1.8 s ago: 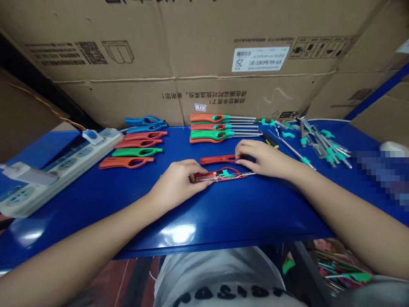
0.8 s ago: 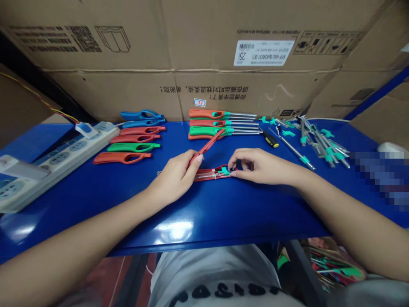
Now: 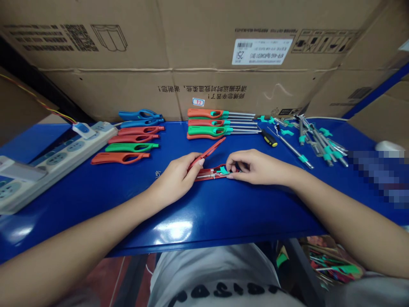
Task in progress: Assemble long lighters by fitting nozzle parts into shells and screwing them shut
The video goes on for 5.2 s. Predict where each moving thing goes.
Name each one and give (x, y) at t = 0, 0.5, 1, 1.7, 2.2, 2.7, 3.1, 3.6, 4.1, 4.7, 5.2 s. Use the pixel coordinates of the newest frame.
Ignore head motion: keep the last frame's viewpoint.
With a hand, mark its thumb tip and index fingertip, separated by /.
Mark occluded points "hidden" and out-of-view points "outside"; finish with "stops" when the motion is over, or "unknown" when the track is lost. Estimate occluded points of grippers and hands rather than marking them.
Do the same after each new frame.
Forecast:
red lighter body with metal nozzle: (213, 174) (215, 173) (215, 173) (222, 173) (219, 174) (219, 173) (218, 172) (219, 170) (217, 169) (215, 174) (214, 168)
red lighter shell cover: (210, 151) (210, 152) (212, 152) (218, 162) (218, 169) (218, 171) (217, 170) (218, 169) (216, 167) (214, 174) (212, 167)
left hand: (205, 160)/(207, 162) (207, 161)/(209, 160) (207, 162)/(209, 160) (211, 173)/(213, 159) (211, 181)/(215, 163) (207, 180)/(207, 169) (204, 180)/(204, 172) (208, 177)/(206, 170) (212, 177)/(205, 172) (215, 181)/(212, 176) (208, 177)/(213, 157)
right hand: (229, 177)/(230, 173) (234, 173)/(229, 173) (234, 173)/(232, 171) (238, 164)/(235, 157) (239, 175)/(243, 170) (240, 176)/(244, 173) (238, 173)/(242, 171) (233, 171)/(240, 169) (231, 168)/(231, 165) (224, 177)/(227, 173) (231, 161)/(231, 163)

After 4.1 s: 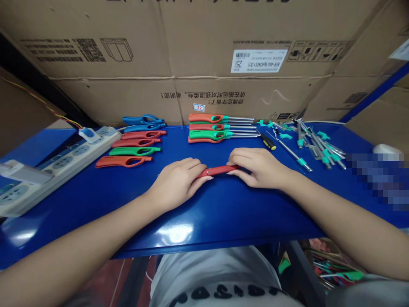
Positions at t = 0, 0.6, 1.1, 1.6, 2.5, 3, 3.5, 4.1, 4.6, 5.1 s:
red lighter body with metal nozzle: (217, 171) (216, 177) (214, 171) (213, 175) (211, 173) (202, 164) (207, 172) (205, 178) (208, 179) (215, 174)
red lighter shell cover: (216, 170) (215, 176) (213, 170) (211, 174) (210, 172) (201, 164) (206, 171) (204, 177) (208, 178) (213, 174)
left hand: (212, 179)/(205, 175) (215, 184)/(212, 178) (209, 179)/(213, 160) (214, 184)/(212, 174) (209, 180)/(208, 172) (201, 169)/(199, 164) (209, 177)/(207, 177) (211, 180)/(198, 193) (210, 182)/(202, 189) (209, 181)/(211, 166)
right hand: (231, 171)/(230, 168) (224, 180)/(227, 175) (231, 164)/(231, 166) (230, 173)/(221, 172) (223, 172)/(222, 168) (245, 156)/(246, 147) (230, 167)/(223, 164) (230, 174)/(223, 175) (228, 176)/(222, 175) (238, 171)/(243, 167)

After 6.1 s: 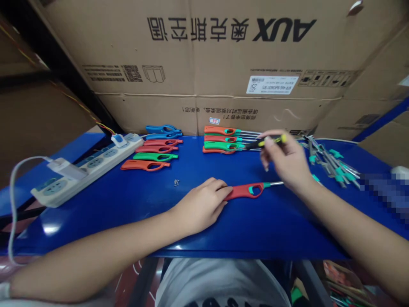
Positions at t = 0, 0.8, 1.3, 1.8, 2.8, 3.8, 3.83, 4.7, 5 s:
black and yellow screwdriver: (267, 142) (235, 151) (262, 145) (264, 144) (268, 146) (264, 149) (264, 149) (268, 164) (258, 163)
left hand: (226, 200)/(234, 192) (230, 205)/(237, 192) (233, 189)/(231, 177) (229, 183)/(230, 183) (231, 186)/(231, 188) (230, 190)/(229, 194) (230, 190)/(229, 195) (233, 199)/(232, 202) (237, 204)/(235, 206)
right hand: (265, 139)/(261, 139) (241, 141)/(233, 147) (283, 118)/(260, 139) (286, 119)/(258, 139) (277, 125)/(260, 141) (267, 131)/(256, 145) (266, 131)/(256, 145) (240, 178)/(250, 149) (242, 174)/(239, 141)

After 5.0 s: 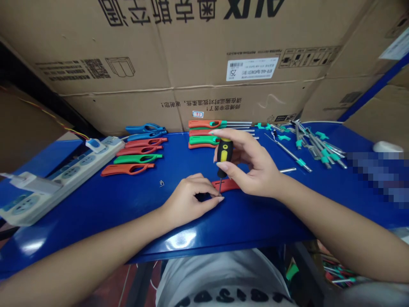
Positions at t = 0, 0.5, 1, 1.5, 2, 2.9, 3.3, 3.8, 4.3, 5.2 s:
left hand: (224, 198)/(223, 200) (218, 196)/(223, 180) (219, 195)/(226, 182) stops
right hand: (220, 168)/(212, 133) (219, 165)/(219, 132) (217, 164)/(218, 132) (217, 165)/(218, 134) (218, 171)/(205, 134) (224, 152)/(208, 129) (227, 145)/(205, 134) (223, 152)/(207, 134) (220, 161)/(213, 144) (220, 161)/(217, 146)

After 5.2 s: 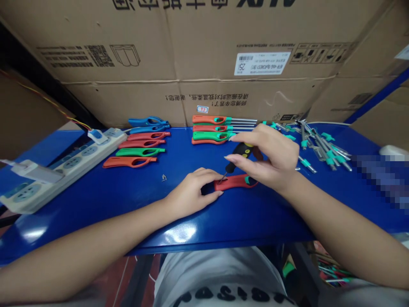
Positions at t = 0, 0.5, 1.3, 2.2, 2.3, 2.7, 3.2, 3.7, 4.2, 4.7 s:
black and yellow screwdriver: (238, 156) (229, 153) (228, 158) (224, 153) (224, 159) (227, 158) (229, 159) (230, 162) (228, 162) (230, 160)
left hand: (223, 192)/(228, 180) (223, 192)/(229, 182) (226, 199)/(231, 184) (227, 199)/(230, 186) (226, 199)/(230, 185) (226, 199)/(230, 184) (226, 198)/(231, 185) (225, 197)/(229, 186) (226, 196)/(226, 189) (225, 195)/(230, 186)
right hand: (227, 156)/(224, 141) (233, 151)/(214, 129) (227, 157)/(211, 137) (232, 152)/(210, 129) (222, 161)/(209, 140) (229, 154)/(213, 140) (225, 158)/(217, 144) (220, 170)/(215, 152) (225, 165)/(214, 152) (233, 156)/(214, 148)

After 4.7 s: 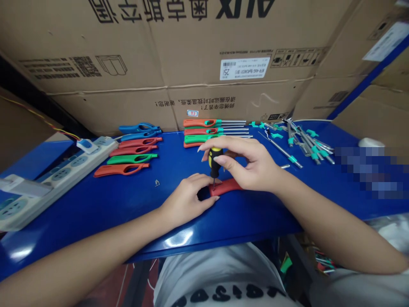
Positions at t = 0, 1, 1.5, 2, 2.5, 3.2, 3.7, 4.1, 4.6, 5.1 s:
red lighter body with metal nozzle: (227, 186) (219, 189) (224, 184) (214, 178) (205, 125) (204, 125) (203, 125) (203, 126) (199, 127) (199, 126)
red lighter shell cover: (226, 186) (218, 188) (222, 184) (213, 178) (204, 124) (203, 125) (203, 125) (202, 126) (199, 127) (199, 126)
black and yellow screwdriver: (215, 161) (211, 164) (231, 146) (282, 114) (277, 123) (270, 132) (266, 138) stops
green and orange long lighter: (199, 139) (199, 139) (199, 139) (199, 139) (199, 139) (199, 139) (199, 139) (204, 149) (203, 143) (203, 140)
left hand: (217, 196)/(221, 186) (216, 194)/(214, 186) (207, 196)/(214, 183) (197, 182)/(209, 172) (192, 129)/(200, 124) (198, 131)/(201, 127) (198, 131)/(198, 127) (199, 132)/(196, 127) (195, 132)/(191, 127) (194, 131)/(188, 124)
right hand: (218, 157)/(201, 151) (214, 164)/(190, 158) (233, 147)/(217, 139) (278, 113)/(275, 115) (275, 122)/(271, 121) (257, 142)/(254, 141) (240, 146)/(234, 139) (234, 144)/(230, 136) (229, 137)/(228, 138) (228, 137)/(224, 136)

